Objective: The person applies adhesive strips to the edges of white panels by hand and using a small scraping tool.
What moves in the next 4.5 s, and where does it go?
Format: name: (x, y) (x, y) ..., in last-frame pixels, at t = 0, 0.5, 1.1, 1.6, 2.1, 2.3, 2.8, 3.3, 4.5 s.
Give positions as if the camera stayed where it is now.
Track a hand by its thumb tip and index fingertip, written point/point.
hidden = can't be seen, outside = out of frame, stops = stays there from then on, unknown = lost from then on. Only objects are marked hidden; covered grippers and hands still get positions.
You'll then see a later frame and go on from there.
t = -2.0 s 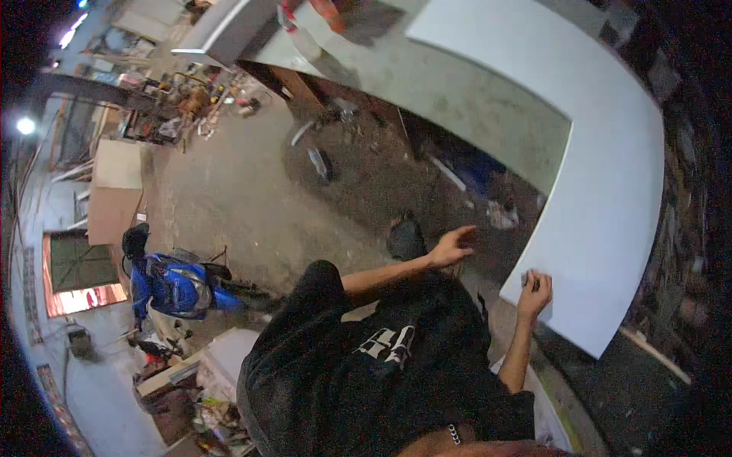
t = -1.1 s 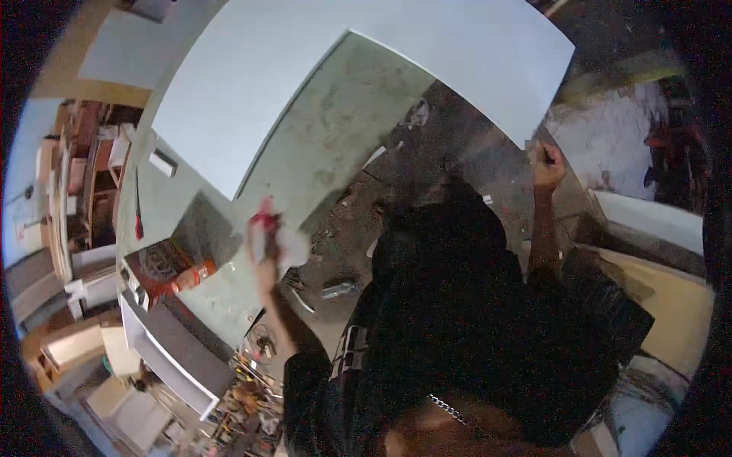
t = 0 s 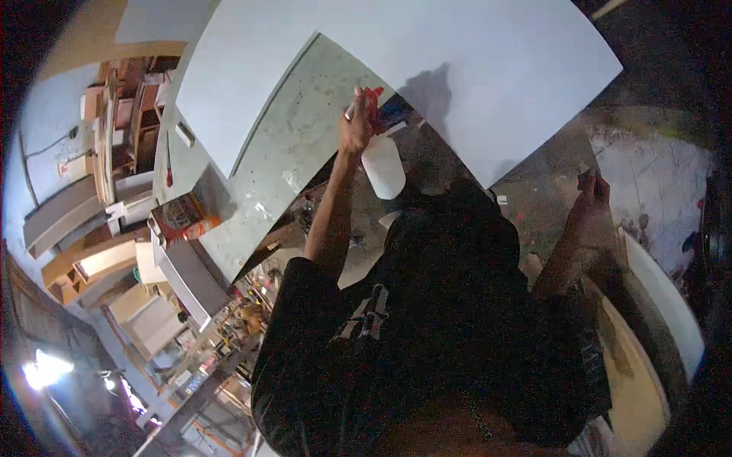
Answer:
white spray bottle with red trigger: (381, 158) (347, 117) (223, 214) stops
small grey rag: (584, 173) (519, 107) outside (354, 15) (369, 4) (393, 72) (428, 97) (421, 105) (469, 83)
left hand: (358, 86)/(377, 99) (287, 60)/(320, 64) (206, 230)/(201, 239) (206, 237)/(208, 237) (231, 245)/(229, 256) (263, 214)/(253, 219) (283, 143)/(268, 158) (288, 141)/(272, 153) (285, 145)/(274, 158)
right hand: (592, 173)/(589, 173) (521, 102)/(521, 94) (374, 5)/(363, 2) (361, 25)/(358, 18) (382, 13)/(374, 10) (404, 79)/(394, 83) (446, 96)/(426, 106) (437, 104)/(424, 115) (492, 95)/(475, 90)

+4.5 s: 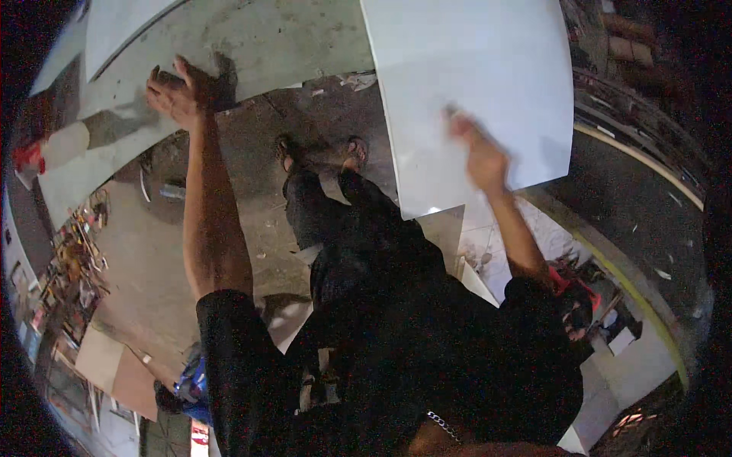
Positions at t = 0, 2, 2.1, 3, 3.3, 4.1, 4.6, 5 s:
small grey rag: (452, 113) (450, 161) (441, 158) (416, 142) (407, 114) (393, 80) (399, 80) (387, 68)
left hand: (183, 58)/(158, 71) (251, 144)/(234, 138) (280, 159)/(267, 148) (371, 190)/(397, 162) (395, 177)/(418, 166) (408, 179)/(430, 176) (407, 182)/(425, 175) (407, 183)/(415, 170)
right hand: (465, 138)/(453, 123) (451, 182)/(436, 167) (448, 180)/(432, 165) (428, 167)/(410, 143) (417, 143)/(398, 111) (405, 124)/(393, 87) (408, 116)/(398, 77) (404, 108)/(387, 73)

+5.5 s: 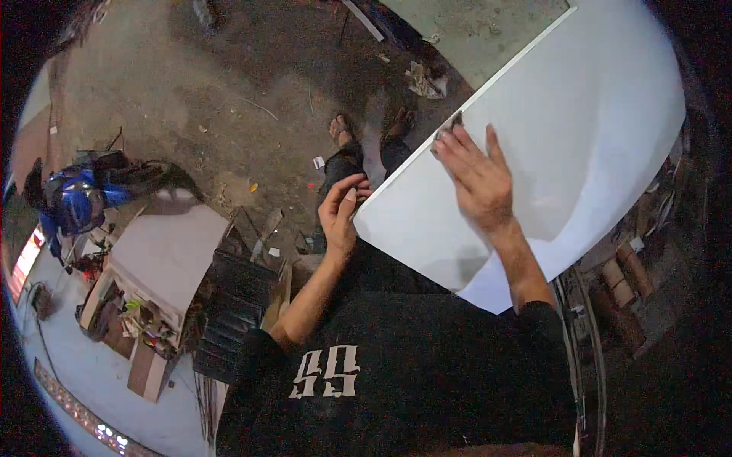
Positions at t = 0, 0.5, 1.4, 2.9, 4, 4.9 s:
small grey rag: (448, 126) (485, 92) (479, 105) (499, 101) (498, 107) (493, 95)
left hand: (352, 191)/(359, 176) (360, 197)/(366, 183) (347, 196)/(378, 197) stops
right hand: (461, 161)/(445, 142) (500, 98)/(486, 81) (493, 104)/(483, 97) (518, 93)/(509, 75) (523, 115)/(503, 100) (508, 104)/(501, 95)

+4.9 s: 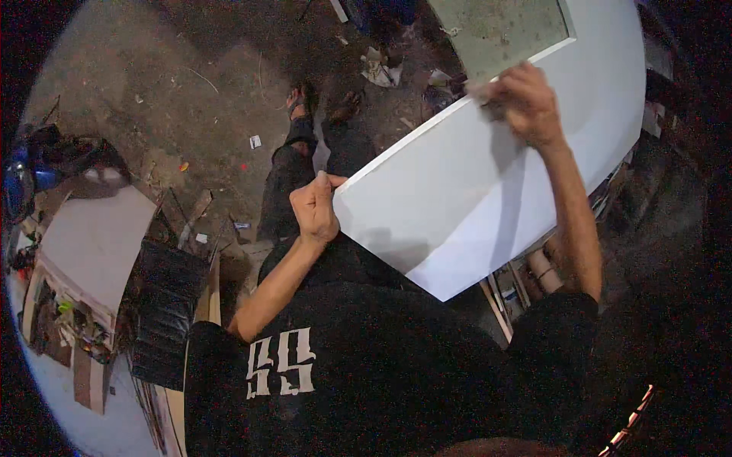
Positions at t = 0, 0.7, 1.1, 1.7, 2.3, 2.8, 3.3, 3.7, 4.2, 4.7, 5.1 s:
small grey rag: (484, 95) (459, 112) (420, 132) (460, 108) (389, 165) (432, 132) (400, 150) (384, 162) (369, 175) (359, 188) (325, 218)
left hand: (323, 173)/(346, 180) (327, 169)/(352, 176) (327, 171)/(351, 175) (332, 168)/(355, 177) (334, 170)/(359, 178) (332, 169)/(358, 179) (332, 168)/(350, 159) (333, 180)/(333, 146) (368, 229)/(340, 167) (368, 225)/(330, 162) (364, 221)/(316, 164)
right hand: (496, 106)/(493, 96) (478, 122)/(467, 115) (458, 132)/(446, 122) (473, 126)/(460, 112) (431, 166)/(403, 154) (454, 145)/(437, 135) (433, 160)/(411, 147) (416, 165)/(392, 154) (406, 172)/(373, 161) (391, 180)/(369, 170) (330, 212)/(313, 205)

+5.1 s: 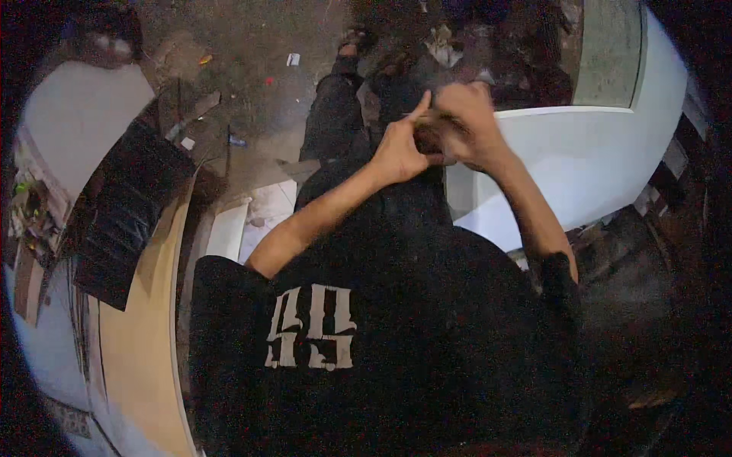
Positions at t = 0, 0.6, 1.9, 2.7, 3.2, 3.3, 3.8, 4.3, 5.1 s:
small grey rag: (435, 133) (530, 108) (445, 75) (428, 114) (469, 106) (500, 102) (441, 120) (495, 126) (499, 111)
left hand: (445, 155)/(422, 87) (443, 164)/(439, 130) (432, 132)/(430, 105) (439, 150)/(430, 126) (438, 153)/(431, 128) (437, 151)/(429, 127) (439, 154)/(434, 123) (439, 156)/(435, 107) (433, 119)/(434, 109)
right hand: (437, 131)/(434, 115) (531, 112)/(530, 103) (460, 90)/(456, 78) (445, 120)/(445, 108) (479, 112)/(477, 102) (500, 108)/(497, 98) (454, 117)/(454, 107) (504, 123)/(506, 118) (499, 119)/(506, 110)

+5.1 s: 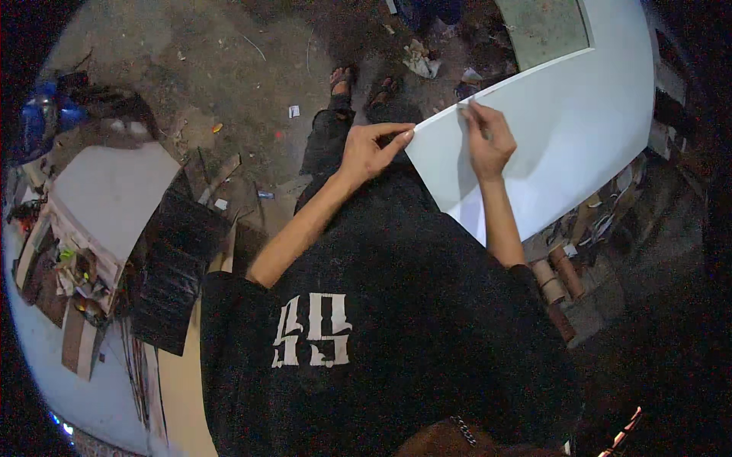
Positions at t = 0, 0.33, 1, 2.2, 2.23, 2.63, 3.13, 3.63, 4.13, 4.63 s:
small grey rag: (465, 109) (444, 119) (444, 119) (534, 82) (526, 83) (510, 78) (490, 88) (531, 71) (525, 70) (501, 76)
right hand: (469, 116)/(471, 106) (451, 126)/(457, 122) (463, 117)/(460, 112) (523, 91)/(524, 86) (515, 93)/(516, 87) (509, 92)/(508, 75) (515, 96)/(500, 83) (544, 74)/(534, 61) (534, 71)/(533, 66) (516, 83)/(508, 69)

